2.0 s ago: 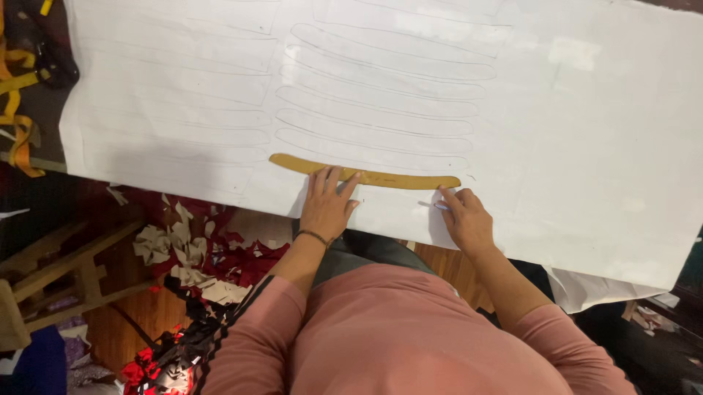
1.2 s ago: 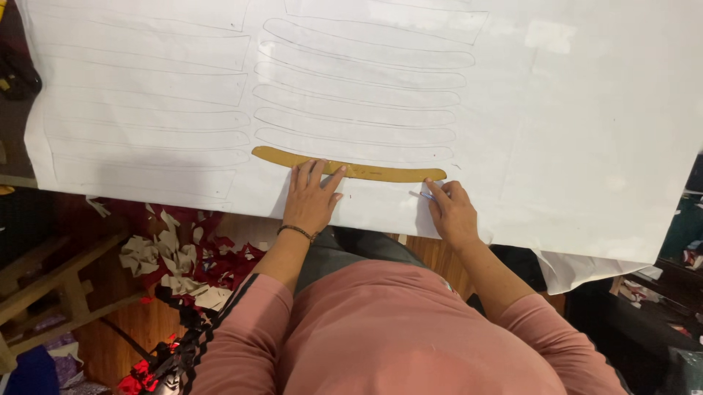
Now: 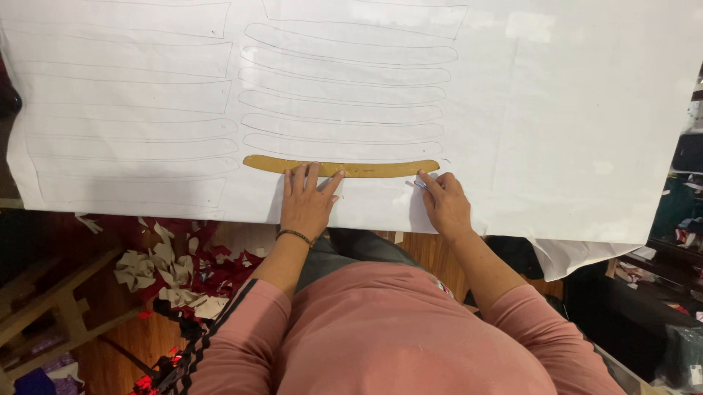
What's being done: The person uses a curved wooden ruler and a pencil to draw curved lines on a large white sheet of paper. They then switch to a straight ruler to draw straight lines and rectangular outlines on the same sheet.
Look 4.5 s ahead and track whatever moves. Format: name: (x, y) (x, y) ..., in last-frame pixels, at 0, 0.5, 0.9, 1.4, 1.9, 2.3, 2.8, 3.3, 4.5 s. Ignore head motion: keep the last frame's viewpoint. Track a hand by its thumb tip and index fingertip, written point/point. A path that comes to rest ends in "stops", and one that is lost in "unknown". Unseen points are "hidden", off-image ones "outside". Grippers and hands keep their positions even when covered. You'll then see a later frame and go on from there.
blue pencil: (422, 184) (423, 184) (423, 184) (423, 182) (434, 176) (322, 152) (253, 155) stops
left hand: (335, 197)/(341, 173) (342, 198)/(349, 173) (341, 196)/(349, 172) (351, 200)/(358, 168) (359, 199)/(357, 169) (360, 198)/(356, 172) (358, 198)/(348, 175) (352, 199)/(346, 179) (349, 201)/(347, 174)
right hand: (428, 191)/(423, 174) (428, 190)/(424, 173) (429, 189)/(425, 173) (429, 186)/(424, 172) (430, 177)/(429, 163) (298, 164)/(298, 155) (237, 162)/(233, 160) (239, 163)/(238, 159) (240, 161)/(248, 159)

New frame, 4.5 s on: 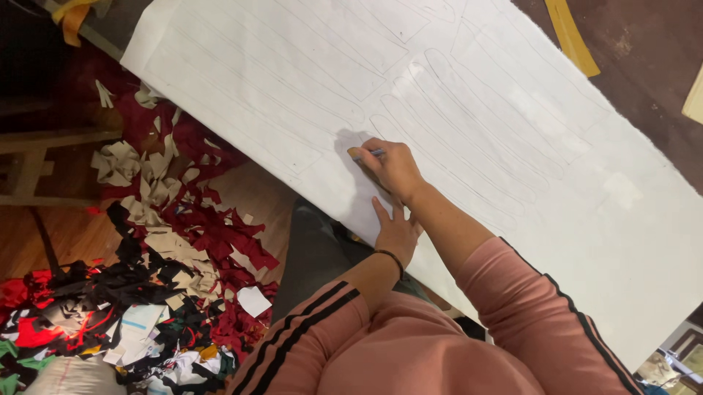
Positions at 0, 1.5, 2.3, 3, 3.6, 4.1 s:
blue pencil: (375, 153) (424, 185) (502, 255) (512, 266) (505, 270) (502, 268)
right hand: (359, 155)/(362, 156) (406, 181)/(407, 180) (492, 243)/(488, 246) (505, 253)/(501, 255) (501, 263)/(501, 264) (496, 259)/(498, 262)

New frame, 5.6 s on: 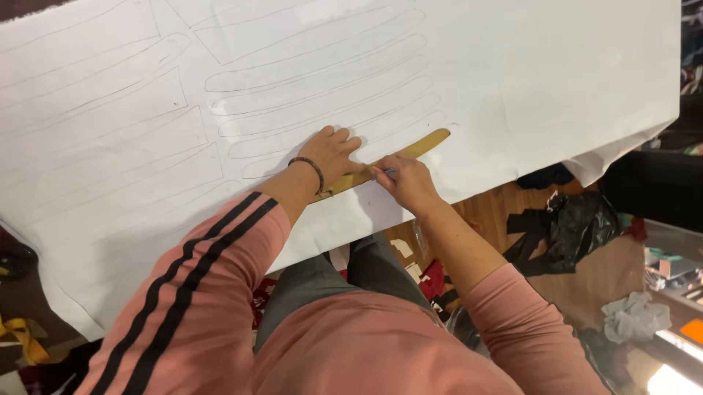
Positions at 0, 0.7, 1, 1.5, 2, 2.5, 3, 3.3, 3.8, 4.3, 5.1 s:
curved yellow-brown ruler: (358, 177) (358, 175) (356, 174) (344, 197) stops
blue pencil: (386, 172) (317, 203) (302, 215) (449, 139) (442, 27) (441, 28) (450, 42) (445, 26) (449, 33) (448, 46) (449, 64)
left hand: (323, 193)/(364, 171) (328, 178)/(374, 170) (324, 188)/(375, 169) (347, 222)/(346, 202) (341, 201)/(337, 191) stops
right hand: (372, 172)/(377, 170) (301, 201)/(310, 199) (282, 221)/(289, 212) (434, 127)/(435, 128) (430, 24)/(426, 22) (431, 22)/(426, 21) (438, 35)/(433, 35) (435, 18)/(430, 20) (436, 28)/(431, 30) (437, 40)/(430, 40) (437, 58)/(431, 61)

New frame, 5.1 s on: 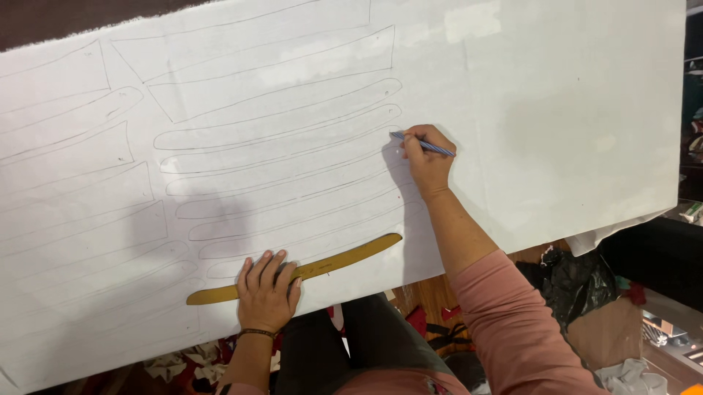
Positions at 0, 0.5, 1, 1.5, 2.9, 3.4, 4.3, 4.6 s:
curved yellow-brown ruler: (295, 273) (296, 273) (297, 273) (297, 274) (299, 274) (299, 274) (318, 273) (319, 270)
blue pencil: (423, 144) (432, 163) (429, 164) (435, 192) (438, 210) (442, 225) (415, 275) (416, 267)
left hand: (298, 277)/(294, 264) (298, 276)/(294, 264) (298, 276)/(296, 263) (299, 276)/(296, 263) (300, 277)/(297, 263) (301, 277)/(297, 264) (323, 300)/(306, 277) (322, 299)/(309, 276)
right hand: (410, 137)/(405, 137) (419, 155)/(413, 153) (418, 156)/(410, 156) (419, 181)/(420, 180) (424, 196)/(423, 199) (429, 210)/(428, 213) (409, 276)/(396, 262) (409, 268)/(396, 258)

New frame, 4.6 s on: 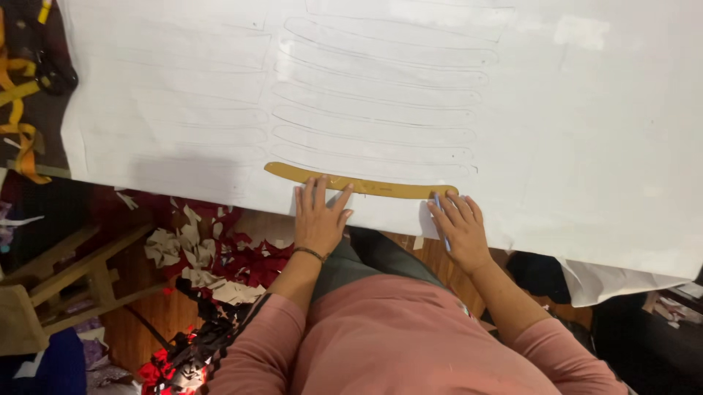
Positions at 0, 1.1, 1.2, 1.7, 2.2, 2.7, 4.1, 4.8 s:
curved yellow-brown ruler: (360, 187) (359, 187) (359, 187) (359, 186) (357, 186) (356, 187) (353, 198) (343, 194)
blue pencil: (442, 219) (441, 219) (441, 220) (443, 218) (442, 217) (443, 217) (275, 176) (273, 166)
right hand: (434, 219)/(428, 205) (436, 219)/(428, 203) (436, 218)/(428, 203) (437, 216)/(430, 202) (436, 218)/(430, 203) (435, 218)/(430, 204) (264, 180)/(259, 174) (264, 174)/(262, 170)

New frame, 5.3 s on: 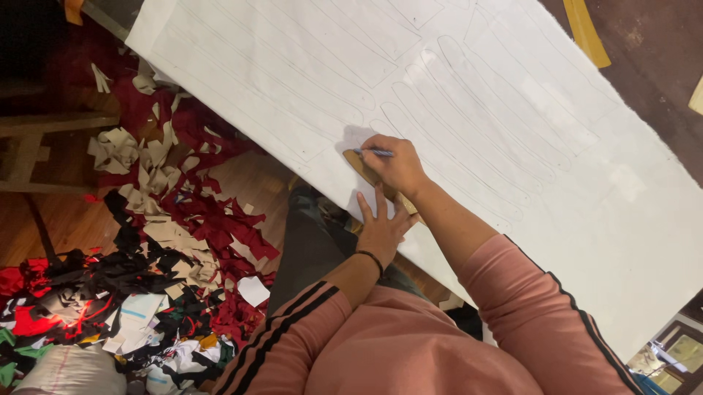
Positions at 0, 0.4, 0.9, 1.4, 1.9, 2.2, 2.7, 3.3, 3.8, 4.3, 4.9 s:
curved yellow-brown ruler: (404, 205) (404, 202) (411, 208) (416, 209) (417, 209) (417, 209) (416, 208) (419, 209) stops
blue pencil: (375, 153) (429, 199) (488, 255) (502, 265) (502, 271) (500, 274) (490, 268) (466, 248) (448, 237) (404, 202) hidden
left hand: (403, 238)/(416, 213) (407, 240)/(417, 217) (406, 235)/(418, 215) (407, 232)/(419, 213) (407, 230)/(420, 213) (408, 230)/(420, 213) (406, 229)/(419, 213) (399, 203)/(421, 215) (415, 207)/(426, 216) (403, 197)/(425, 214) (392, 186)/(428, 216)
right hand: (363, 156)/(362, 150) (413, 197)/(413, 190) (476, 247)/(477, 242) (492, 257)/(491, 253) (495, 263)/(495, 258) (494, 267)/(495, 266) (487, 263)/(488, 262) (456, 245)/(457, 242) (442, 231)/(444, 235) (397, 197)/(401, 200) (357, 162)/(357, 181)

